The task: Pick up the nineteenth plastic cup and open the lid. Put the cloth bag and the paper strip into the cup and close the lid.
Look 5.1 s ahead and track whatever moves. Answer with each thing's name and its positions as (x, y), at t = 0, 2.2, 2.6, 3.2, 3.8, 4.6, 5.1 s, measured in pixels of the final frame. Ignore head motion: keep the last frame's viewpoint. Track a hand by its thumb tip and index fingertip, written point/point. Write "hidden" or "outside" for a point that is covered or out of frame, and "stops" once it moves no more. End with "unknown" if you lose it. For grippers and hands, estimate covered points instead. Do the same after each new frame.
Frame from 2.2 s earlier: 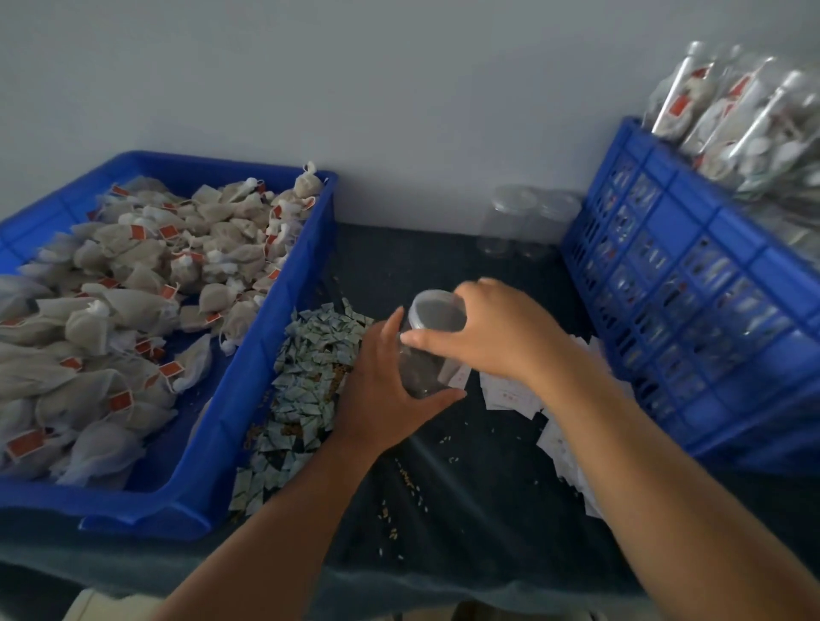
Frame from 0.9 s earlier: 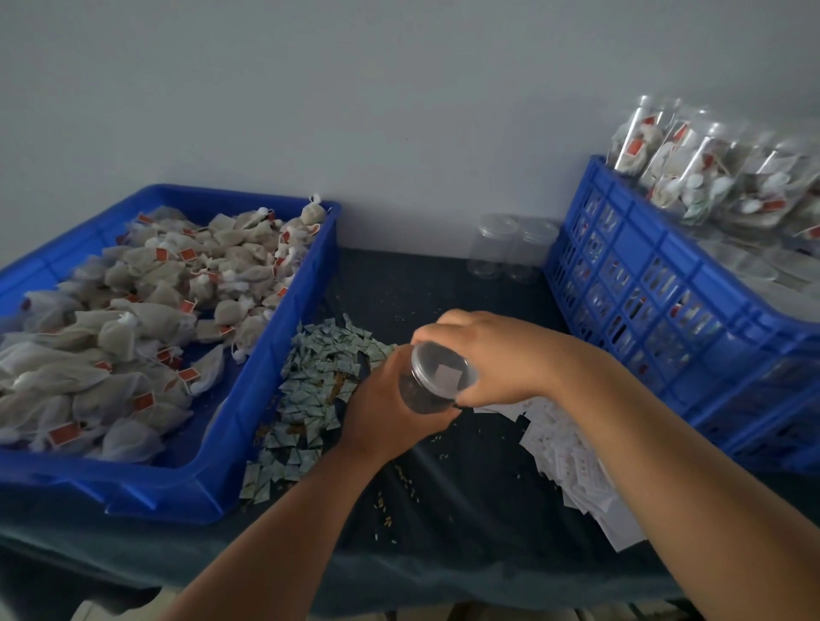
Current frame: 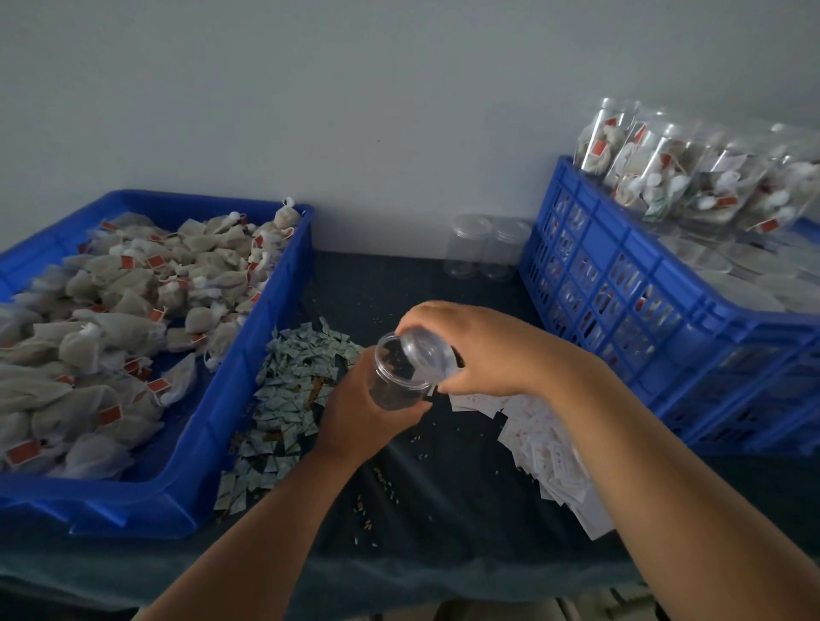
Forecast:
clear plastic cup: (398, 374) hidden hidden (382, 377) (388, 371) stops
translucent round lid: (429, 353) (451, 401) stops
bunch of cloth tea bags: hidden (59, 448) (97, 396) (358, 295) (487, 319) (480, 333) (431, 328)
right hand: (438, 383)/(397, 328) (59, 485)/(50, 438) (96, 417)/(112, 377) (352, 306)/(358, 291) (476, 317)/(482, 304) (462, 328)/(474, 321) (408, 317)/(418, 320)

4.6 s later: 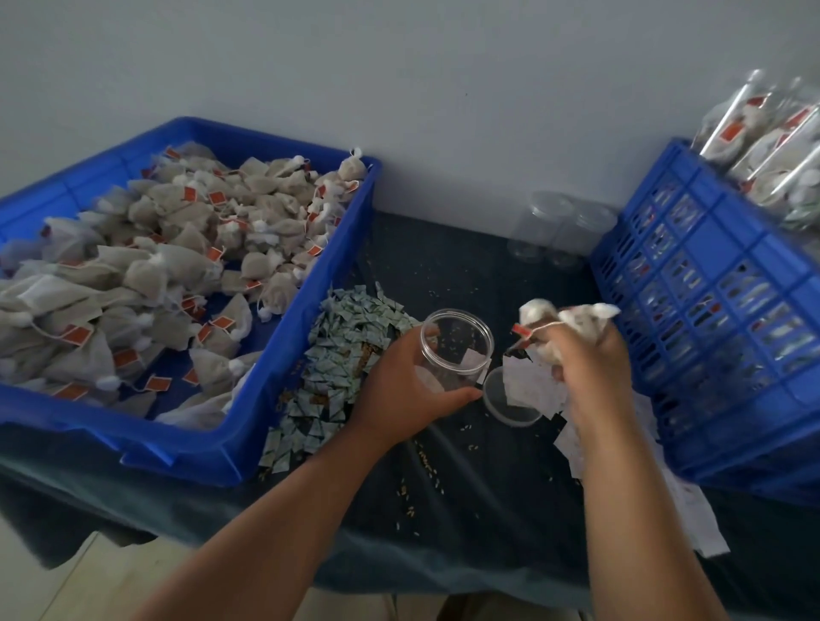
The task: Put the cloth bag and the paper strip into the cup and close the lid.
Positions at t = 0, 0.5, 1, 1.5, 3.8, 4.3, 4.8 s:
clear plastic cup: (452, 352) (451, 354) (451, 352) (449, 351) hidden hidden (442, 369)
bunch of cloth tea bags: (564, 328) (519, 316) (548, 326) (511, 311) hidden hidden (442, 373)
bunch of cloth tea bags: hidden hidden hidden hidden (175, 410) (249, 312) (457, 280)
right hand: (543, 319)/(558, 313) (497, 299)/(503, 304) (559, 294)/(534, 298) (502, 274)/(516, 296) (202, 397)/(209, 393) (264, 276)/(239, 287) (476, 218)/(463, 234)

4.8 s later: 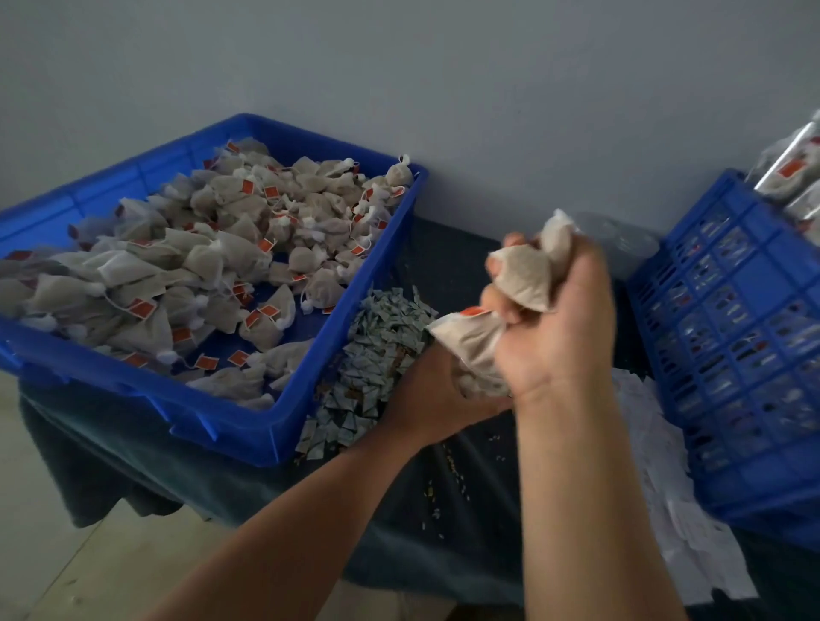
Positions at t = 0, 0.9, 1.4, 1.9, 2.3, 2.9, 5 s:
clear plastic cup: (478, 378) (491, 360) (493, 361) (487, 362) (484, 370) (490, 362) hidden
bunch of cloth tea bags: (512, 292) (566, 247) (571, 269) (493, 356) (482, 363) (489, 363) hidden
left hand: (501, 398)/(483, 380) (522, 395)/(492, 333) (515, 399)/(492, 341) stops
right hand: (537, 234)/(526, 248) (568, 222)/(566, 226) (575, 249)/(565, 273) (512, 297)/(493, 335) (475, 358)/(466, 350) (473, 347)/(476, 320) (374, 362)/(363, 361)

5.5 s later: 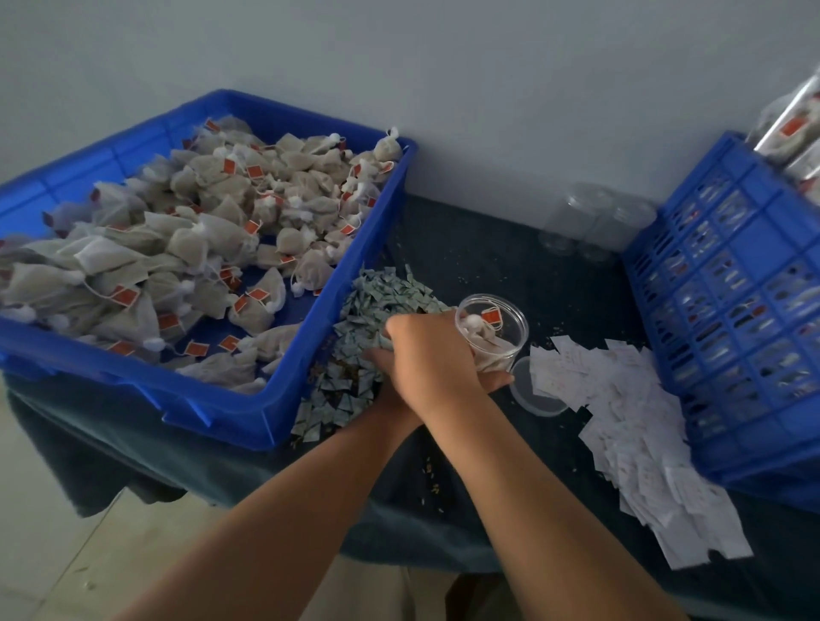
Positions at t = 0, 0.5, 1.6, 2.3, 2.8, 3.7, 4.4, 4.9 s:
clear plastic cup: hidden (469, 347) (484, 337) stops
translucent round lid: (539, 387) (539, 387) (539, 387) (539, 387) (539, 387) (539, 387) (573, 359) (508, 315)
white paper slip: hidden hidden hidden (572, 360) (495, 302) (477, 339) (483, 338) hidden
right hand: (363, 347)/(393, 351) (465, 271)/(463, 256) (569, 368)/(576, 349) (578, 359)/(577, 361) (510, 302)/(507, 321) (465, 324)/(496, 273) (622, 360)/(595, 359) (508, 295)/(511, 290)

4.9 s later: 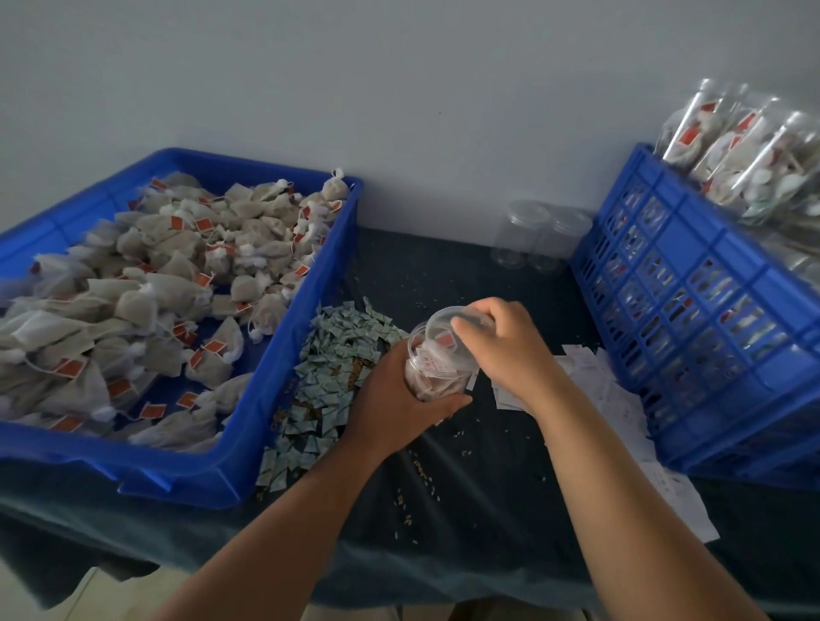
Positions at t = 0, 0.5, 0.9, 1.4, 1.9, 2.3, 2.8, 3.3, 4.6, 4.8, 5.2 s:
clear plastic cup: (437, 364) (441, 364) (440, 367) (436, 366) (439, 368) (437, 370) (419, 371) hidden (433, 375) (419, 367) (429, 366)
translucent round lid: (459, 337) (442, 342) (435, 346) (437, 353) (442, 354) (442, 359) (421, 357) hidden (438, 362) (429, 354) (447, 354)
left hand: (469, 396)/(438, 339) (468, 397)/(437, 343) (466, 397)/(437, 350) (466, 399)/(438, 346) (470, 407)/(442, 348) (465, 404)/(444, 355) (460, 412)/(447, 366) (450, 396)/(451, 362) (469, 408)/(444, 352) (460, 407)/(447, 372) (467, 394)/(450, 351)
right hand: (456, 318)/(460, 312) (419, 358)/(420, 308) (393, 366)/(449, 326) (420, 396)/(425, 326) (437, 393)/(432, 324) (428, 386)/(409, 321) (403, 367)/(412, 331) (401, 345)/(423, 341) (415, 387)/(410, 340) (405, 354)/(429, 332) (411, 407)/(454, 361)

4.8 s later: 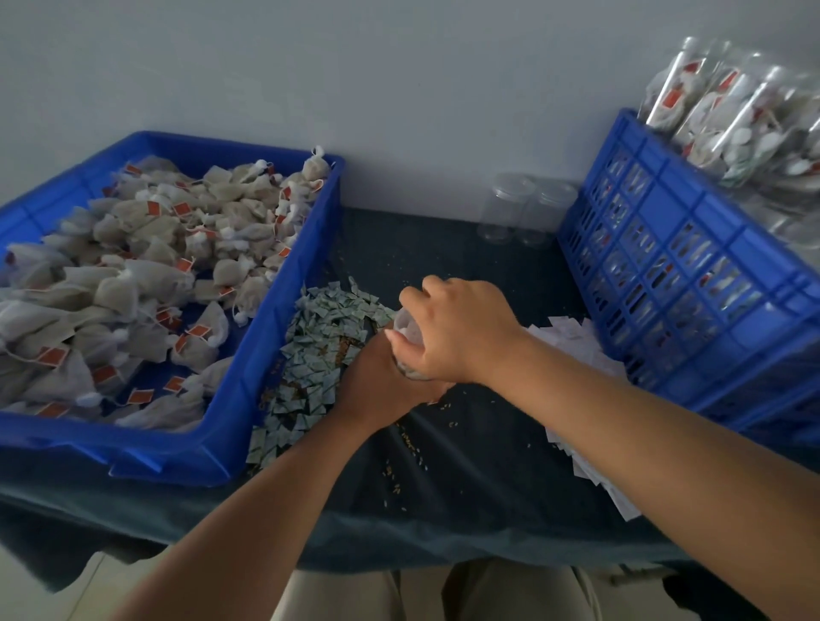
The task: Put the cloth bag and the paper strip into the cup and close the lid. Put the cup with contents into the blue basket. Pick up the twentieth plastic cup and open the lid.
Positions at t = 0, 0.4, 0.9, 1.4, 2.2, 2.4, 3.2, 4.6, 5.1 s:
clear plastic cup: (410, 346) (423, 345) (611, 294) outside (770, 163) stops
translucent round lid: (411, 328) (429, 328) (726, 235) outside outside stops
bunch of cloth tea bags: (422, 349) (423, 345) (659, 290) outside (791, 170) stops
clear plastic cup with lid: (505, 209) (505, 209) (505, 209) (505, 209) (505, 209) (505, 209) (505, 209) (505, 356) (515, 375)
left hand: (446, 380)/(433, 347) (452, 367)/(435, 326) (668, 376)/(664, 260) outside (798, 186)/(799, 194) (609, 253)/(593, 270) (438, 319)/(431, 340) (437, 325)/(429, 341) (520, 448)/(505, 336)
right hand: (387, 329)/(413, 307) (396, 381)/(438, 335) (663, 321)/(726, 245) outside outside outside (480, 214)/(508, 168) (498, 342)/(522, 294) (525, 353)/(534, 359)

